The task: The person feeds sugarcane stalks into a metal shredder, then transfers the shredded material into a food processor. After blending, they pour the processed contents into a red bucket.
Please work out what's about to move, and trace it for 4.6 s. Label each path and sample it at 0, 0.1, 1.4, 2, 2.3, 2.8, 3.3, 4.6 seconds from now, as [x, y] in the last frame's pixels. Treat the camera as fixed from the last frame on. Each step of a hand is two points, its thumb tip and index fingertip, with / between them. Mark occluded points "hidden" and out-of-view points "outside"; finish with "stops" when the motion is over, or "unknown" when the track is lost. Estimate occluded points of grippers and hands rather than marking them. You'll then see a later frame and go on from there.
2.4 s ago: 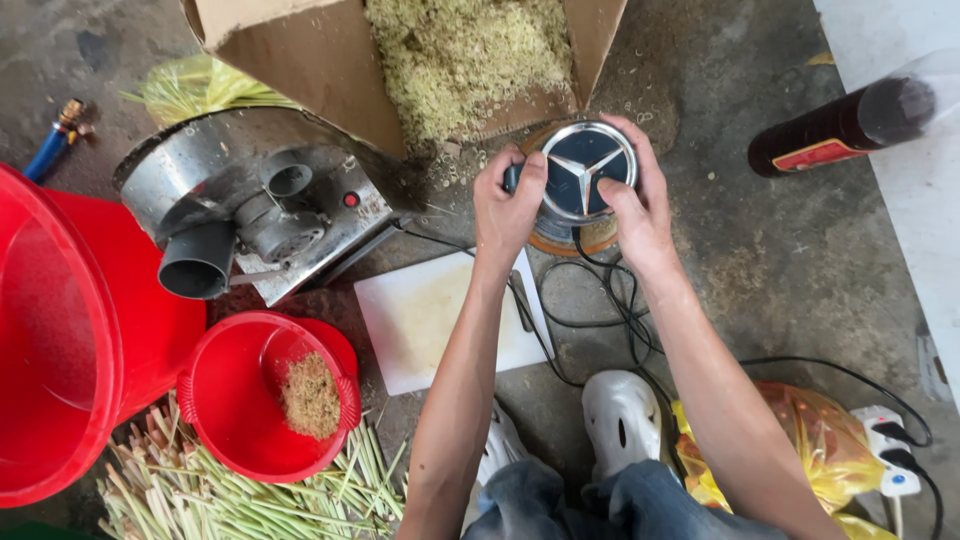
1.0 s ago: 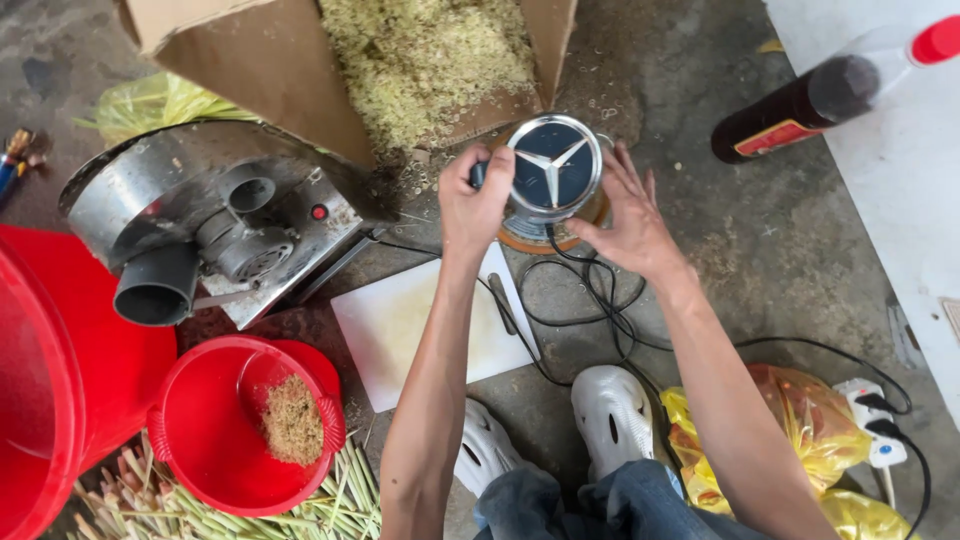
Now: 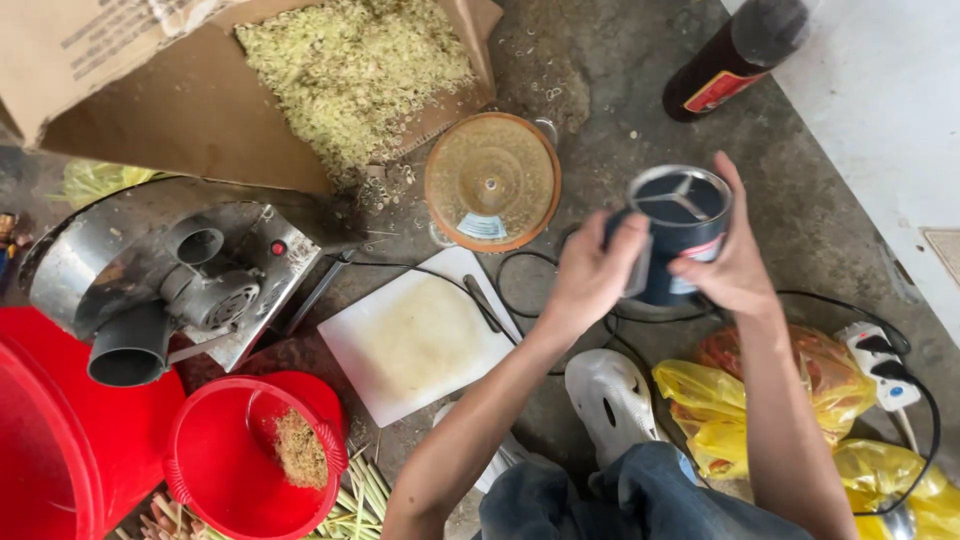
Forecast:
dark blue food processor motor head: [675, 233] [683, 244] [677, 270] stops
round orange-rimmed processor lid: [492, 183] [492, 183] [688, 221] [624, 202] stops
clear food processor bowl: [492, 195] [492, 195] [492, 195] [471, 190] [439, 228] [303, 394] [318, 405] [202, 427]
processor blade with white shaft: hidden hidden [499, 195] [499, 195] [499, 195] [499, 195] [402, 302] [183, 480]
left hand: [630, 216]/[621, 228] [617, 211]/[601, 210] [646, 200]/[622, 196] [429, 206]/[400, 190] [395, 251]/[384, 226] [276, 432]/[263, 415] [337, 398]/[329, 390] [183, 516]/[186, 506]
right hand: [666, 270]/[717, 162] [683, 248]/[712, 180] [814, 168]/[809, 152] [532, 171]/[533, 161] [524, 197]/[514, 164] [388, 316]/[370, 300] [377, 348]/[368, 300] [264, 358]/[262, 328]

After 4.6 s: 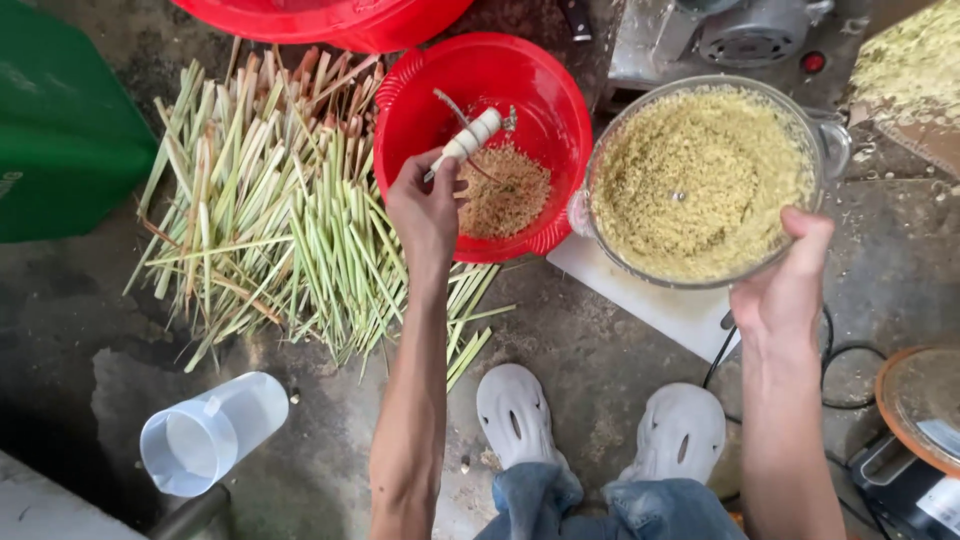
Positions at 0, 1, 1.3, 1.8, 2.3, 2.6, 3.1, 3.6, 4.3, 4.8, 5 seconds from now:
clear food processor bowl: [702, 183] [863, 200] [774, 176] [560, 108] [488, 123] [489, 123] [483, 111] [492, 105] [493, 116] [504, 121] [503, 118]
processor blade with white shaft: [468, 139] [633, 278] [571, 295] stops
left hand: [447, 166]/[447, 159] [640, 305]/[641, 290] [612, 295]/[599, 260] [528, 279]/[517, 253] [466, 130]/[461, 92] [495, 140]/[501, 124] [485, 172]/[476, 124] [537, 177]/[528, 135] [557, 168]/[550, 165] [489, 152]/[478, 107] [520, 179]/[517, 150]
right hand: [797, 208]/[767, 167] outside/[924, 210] [892, 213]/[849, 144] [638, 107]/[628, 35] [521, 150]/[505, 68] [517, 164]/[499, 88] [523, 153]/[511, 72] [526, 165]/[512, 86] [531, 167]/[518, 88] [528, 140]/[523, 70] [534, 134]/[527, 61]

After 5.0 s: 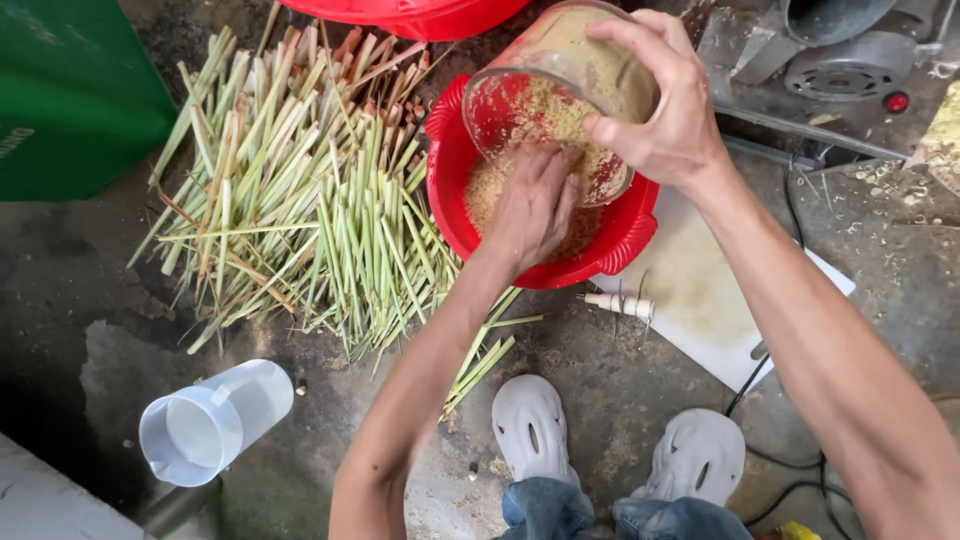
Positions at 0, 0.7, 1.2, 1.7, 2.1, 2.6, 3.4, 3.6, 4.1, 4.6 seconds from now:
clear food processor bowl: [562, 102] [557, 119] [581, 97] [582, 97] [574, 127] [563, 105] [568, 78] [570, 89] [589, 87] [588, 85]
left hand: [565, 171]/[565, 140] [584, 145]/[581, 127] [603, 136]/[588, 93] [552, 108]/[540, 65] [620, 108]/[625, 82] [609, 88]/[605, 28] [575, 177]/[581, 143] [554, 144]/[547, 109] [574, 178]/[581, 146] [560, 187]/[580, 139]
right hand: [600, 123]/[606, 40] [598, 163]/[596, 74] [625, 140]/[633, 51] [659, 98]/[658, 12] [674, 113]/[641, 31] [651, 91]/[631, 13] [591, 148]/[597, 57] [599, 140]/[603, 51] [628, 120]/[641, 25] [634, 122]/[645, 31]

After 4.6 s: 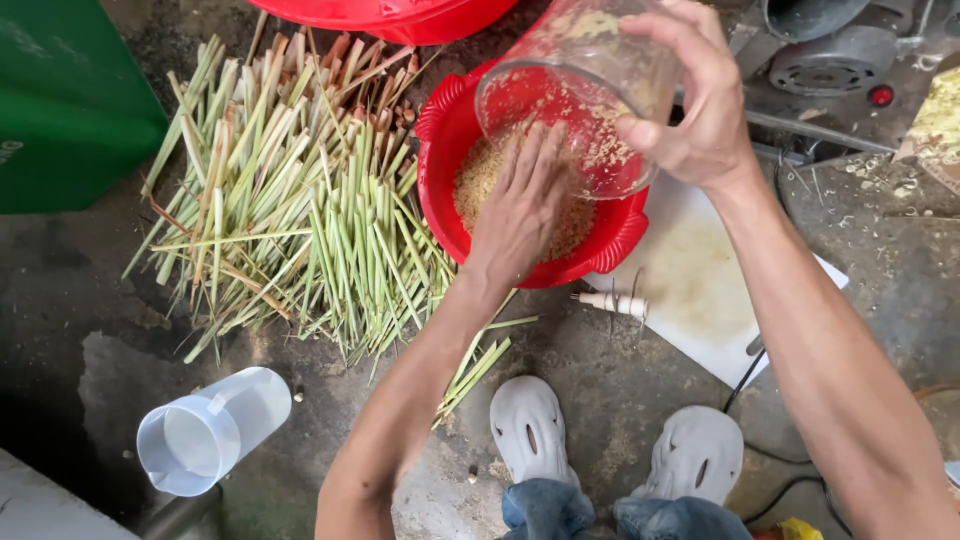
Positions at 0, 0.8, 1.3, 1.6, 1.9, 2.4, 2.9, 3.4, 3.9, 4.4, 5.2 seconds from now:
clear food processor bowl: [579, 93] [567, 108] [597, 87] [604, 96] [592, 101] [619, 84] [752, 193] [828, 330] [766, 323] [736, 319] [930, 306]
processor blade with white shaft: [614, 303] [614, 303] [614, 303] [614, 303] [614, 303] [614, 303] [614, 303] [610, 302] [674, 346] [729, 315] [898, 303]
left hand: [557, 193]/[575, 145] [559, 196]/[556, 157] [538, 212]/[531, 196] [585, 145]/[599, 101] [637, 131]/[669, 73] [516, 205]/[520, 190] [516, 222]/[521, 196] [568, 307]/[571, 284] [629, 363]/[624, 346] [744, 333]/[737, 322] [783, 394]/[780, 380]
right hand: [625, 128]/[633, 38] [600, 145]/[603, 59] [695, 75]/outside [708, 75]/outside [686, 96]/[674, 11] [652, 118]/[687, 19] [861, 239]/[881, 140] [921, 384]/[897, 341] [850, 368]/[849, 322] [818, 360]/[811, 318] [951, 375]/[949, 348]

